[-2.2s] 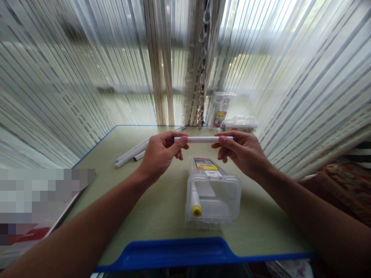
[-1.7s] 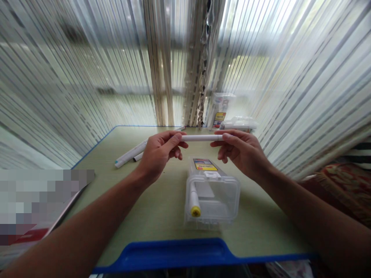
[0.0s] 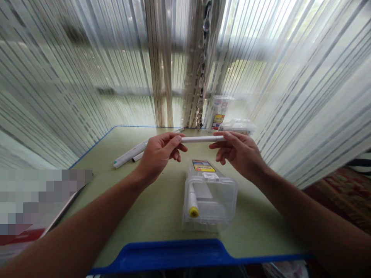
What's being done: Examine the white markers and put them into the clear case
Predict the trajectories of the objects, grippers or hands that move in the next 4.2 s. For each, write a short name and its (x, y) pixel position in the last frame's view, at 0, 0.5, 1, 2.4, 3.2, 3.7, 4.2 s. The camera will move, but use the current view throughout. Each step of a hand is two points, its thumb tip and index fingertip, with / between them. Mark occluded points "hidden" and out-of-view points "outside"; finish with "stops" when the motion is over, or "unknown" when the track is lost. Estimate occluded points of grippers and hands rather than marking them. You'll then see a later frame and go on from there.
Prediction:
left hand: (185, 138)/(187, 138) (191, 144)/(187, 141) (192, 143)/(188, 142) (176, 135)/(184, 135) (192, 143)/(187, 144) (190, 142)/(189, 143) (181, 136)/(186, 139)
right hand: (223, 134)/(215, 136) (215, 142)/(213, 140) (214, 143)/(215, 142) (224, 133)/(217, 134) (215, 142)/(217, 143) (218, 138)/(217, 140) (225, 135)/(216, 136)

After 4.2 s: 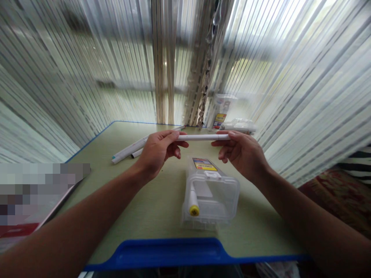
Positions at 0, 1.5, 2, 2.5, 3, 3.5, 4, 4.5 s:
left hand: (183, 133)/(187, 136) (195, 143)/(188, 142) (192, 138)/(188, 141) (185, 132)/(187, 137) (184, 131)/(187, 138) (194, 142)/(189, 142) (195, 144)/(191, 143) (185, 135)/(189, 137)
right hand: (227, 134)/(218, 135) (217, 142)/(217, 141) (220, 137)/(216, 138) (225, 134)/(217, 135) (224, 132)/(217, 135) (218, 139)/(216, 139) (216, 141)/(216, 143) (221, 135)/(216, 137)

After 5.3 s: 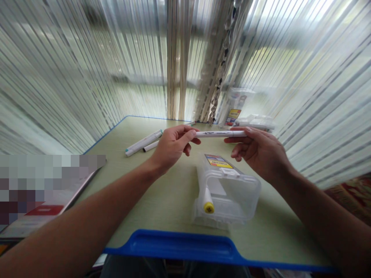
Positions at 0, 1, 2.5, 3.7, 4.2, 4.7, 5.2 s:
left hand: (197, 132)/(201, 133) (209, 141)/(202, 138) (199, 134)/(200, 131) (204, 140)/(202, 136) (204, 138)/(202, 136) (204, 141)/(202, 136) (205, 141)/(203, 136)
right hand: (242, 129)/(231, 131) (230, 138)/(229, 135) (237, 132)/(232, 128) (233, 134)/(232, 130) (234, 134)/(231, 132) (232, 135)/(230, 133) (231, 138)/(230, 132)

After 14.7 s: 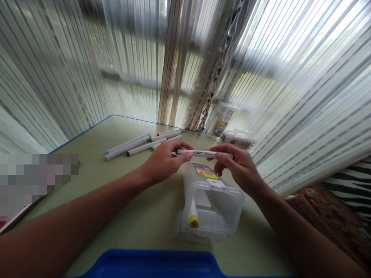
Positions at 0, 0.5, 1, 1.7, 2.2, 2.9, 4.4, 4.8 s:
left hand: (194, 156)/(194, 154) (196, 159)/(195, 158) (196, 159)/(195, 158) (196, 159)/(194, 160) stops
right hand: (214, 153)/(211, 153) (211, 156)/(208, 155) (210, 157)/(207, 158) (210, 157)/(206, 159) stops

